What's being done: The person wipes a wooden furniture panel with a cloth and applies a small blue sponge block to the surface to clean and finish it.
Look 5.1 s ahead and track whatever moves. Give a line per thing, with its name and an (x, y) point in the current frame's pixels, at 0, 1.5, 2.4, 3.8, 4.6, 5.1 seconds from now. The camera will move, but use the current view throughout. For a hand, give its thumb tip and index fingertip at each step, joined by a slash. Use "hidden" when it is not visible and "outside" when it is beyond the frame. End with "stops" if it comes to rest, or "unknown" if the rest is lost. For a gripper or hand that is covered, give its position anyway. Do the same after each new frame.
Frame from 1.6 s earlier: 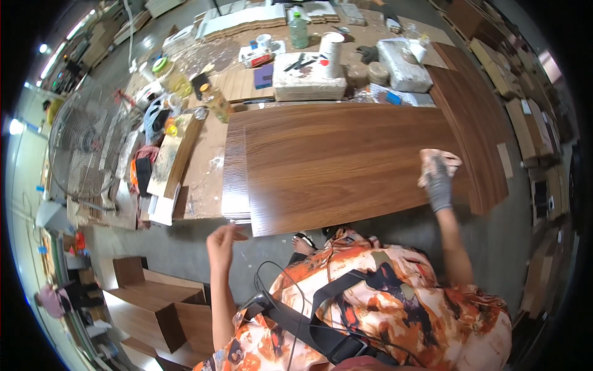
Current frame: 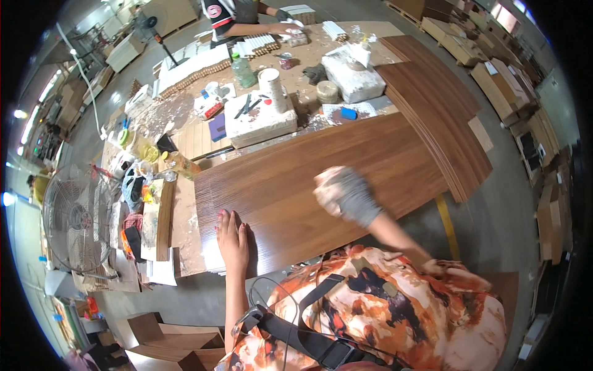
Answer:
peach patterned wiping cloth: (329, 188) (365, 131) (331, 151) (347, 135) (410, 132) (420, 156)
long brown woodgrain panel: (320, 188) (313, 192) (332, 183) stops
left hand: (242, 227)/(229, 212) (228, 249)/(220, 235) (225, 225)/(213, 214) (240, 205)/(228, 190) (240, 204)/(229, 190) unknown
right hand: (322, 196)/(321, 194) (362, 129)/(366, 120) (328, 149)/(323, 141) (341, 136)/(343, 131) (394, 134)/(398, 129) (407, 161)/(412, 151)

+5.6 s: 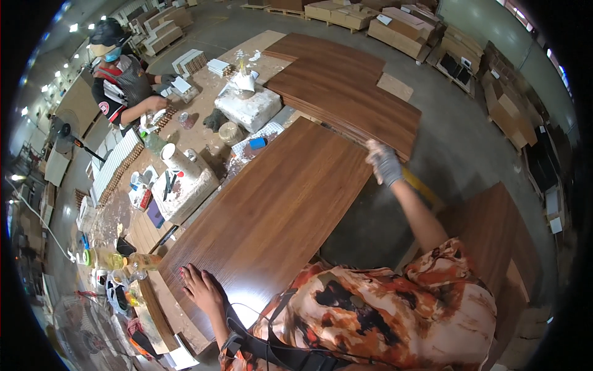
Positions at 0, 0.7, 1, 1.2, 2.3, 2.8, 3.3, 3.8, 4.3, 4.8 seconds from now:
peach patterned wiping cloth: (374, 154) (371, 157) (390, 144) (337, 167) (358, 160) (353, 147) (314, 129) (316, 125) (263, 163) (287, 139)
long brown woodgrain panel: (271, 215) (271, 215) (271, 215) (271, 215) (271, 215) (271, 215) (271, 215) (271, 215) (271, 215) (266, 235)
right hand: (369, 154)/(366, 151) (364, 149)/(363, 147) (391, 134)/(390, 132) (333, 165)/(332, 152) (352, 152)/(352, 150) (341, 157)/(341, 152) (306, 125)/(311, 132) (303, 130)/(306, 133) (252, 174)/(254, 175) (277, 142)/(278, 144)

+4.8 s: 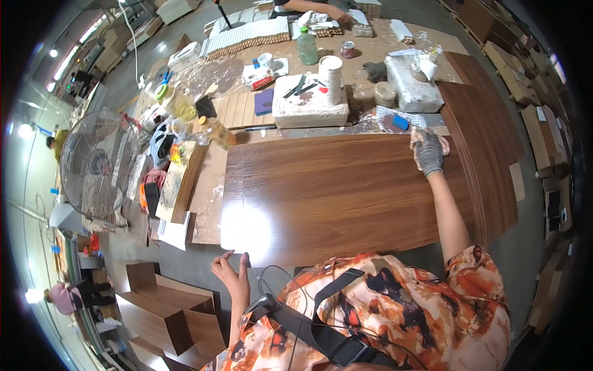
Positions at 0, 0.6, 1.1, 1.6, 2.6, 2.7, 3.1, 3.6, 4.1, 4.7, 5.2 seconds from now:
peach patterned wiping cloth: (425, 141) (264, 162) (279, 233) (420, 222) (424, 207) (456, 201) (470, 202) (445, 186) stops
long brown woodgrain panel: (350, 198) (355, 191) (354, 189) (355, 186) (356, 185) (354, 185) (354, 183) (347, 185) stops
left hand: (244, 256)/(234, 251) (245, 251)/(250, 256) (237, 246)/(247, 254) (289, 216)/(285, 199) (328, 242)/(311, 200) (326, 241)/(309, 200) (318, 228)/(309, 205) (339, 260)/(343, 239) (338, 260)/(349, 249) (345, 254)/(357, 241) (348, 269)/(362, 257)
right hand: (416, 135)/(415, 138) (253, 183)/(251, 179) (277, 259)/(263, 243) (404, 226)/(408, 210) (413, 211)/(417, 200) (448, 203)/(451, 193) (475, 197)/(478, 190) (434, 193)/(437, 179) stops

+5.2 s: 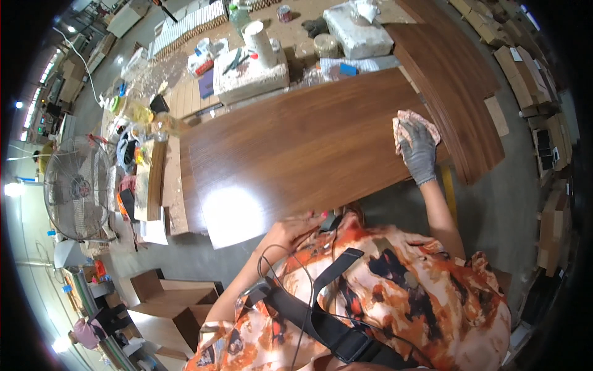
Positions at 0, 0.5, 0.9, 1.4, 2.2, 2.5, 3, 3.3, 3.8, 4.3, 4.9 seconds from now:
peach patterned wiping cloth: (414, 129) (323, 182) (398, 131) (386, 84) (414, 95) (373, 146) (452, 148) (437, 156) (456, 143) (371, 115) (380, 137)
left hand: (310, 237)/(322, 221) (297, 189)/(287, 167) (321, 205)/(298, 167) (310, 194)/(300, 168) (298, 191)/(296, 169) (295, 190)/(294, 169) (296, 189)/(295, 167) (296, 189)/(296, 167) (315, 198)/(297, 167) (299, 189)/(289, 167) (330, 185)/(315, 159)
right hand: (399, 138)/(400, 123) (326, 204)/(318, 190) (387, 142)/(385, 126) (366, 83)/(366, 79) (379, 98)/(386, 82) (359, 157)/(362, 138) (453, 138)/(451, 133) (431, 143)/(435, 133) (460, 130)/(457, 125) (376, 107)/(368, 110) (349, 76)/(346, 69)

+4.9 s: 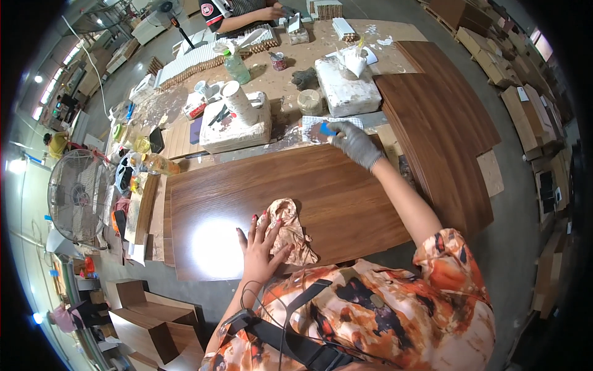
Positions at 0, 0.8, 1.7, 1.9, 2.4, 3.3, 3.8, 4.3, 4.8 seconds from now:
small blue sponge block: (328, 129) (331, 118) (382, 138) (389, 151) (408, 213) (399, 178) (381, 123) (386, 144) (415, 245)
left hand: (290, 249)/(279, 223) (285, 242)/(275, 218) (327, 226)/(325, 200) (327, 225)/(324, 200) (324, 223)/(324, 199) (330, 230)/(327, 207) stops
right hand: (325, 141)/(326, 132) (329, 120)/(331, 113) (387, 141)/(384, 134) (393, 154)/(391, 147) (411, 220)/(413, 207) (399, 181)/(400, 171) (379, 123)/(380, 120) (389, 146)/(388, 142) (418, 247)/(419, 235)

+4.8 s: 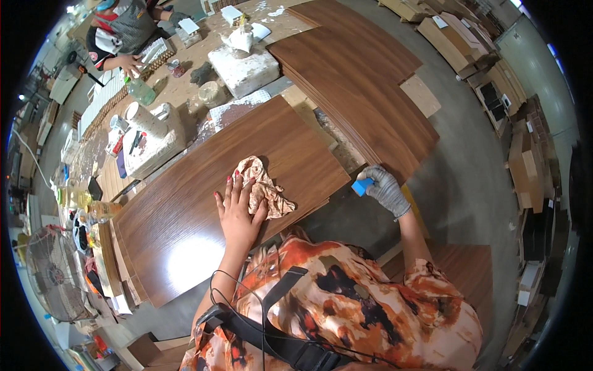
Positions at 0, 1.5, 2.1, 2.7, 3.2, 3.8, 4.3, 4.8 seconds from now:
peach patterned wiping cloth: (263, 188) (298, 191) (183, 246) (175, 258) (192, 269) (182, 261) stops
small blue sponge block: (362, 186) (356, 152) (182, 209) (157, 299) (147, 281) (120, 206) (127, 203) (139, 191)
long brown woodgrain panel: (232, 195) (226, 200) (192, 223) (148, 253) stops
left hand: (263, 202)/(252, 180) (294, 205)/(292, 181) (199, 255)/(178, 240) (194, 267)/(178, 248) (197, 268)/(180, 248) unknown
right hand: (364, 187)/(359, 174) (360, 159)/(352, 144) (185, 211)/(180, 208) (162, 302)/(151, 294) (152, 285)/(143, 276) (120, 217)/(121, 205) (123, 209)/(133, 198) (135, 200)/(143, 184)

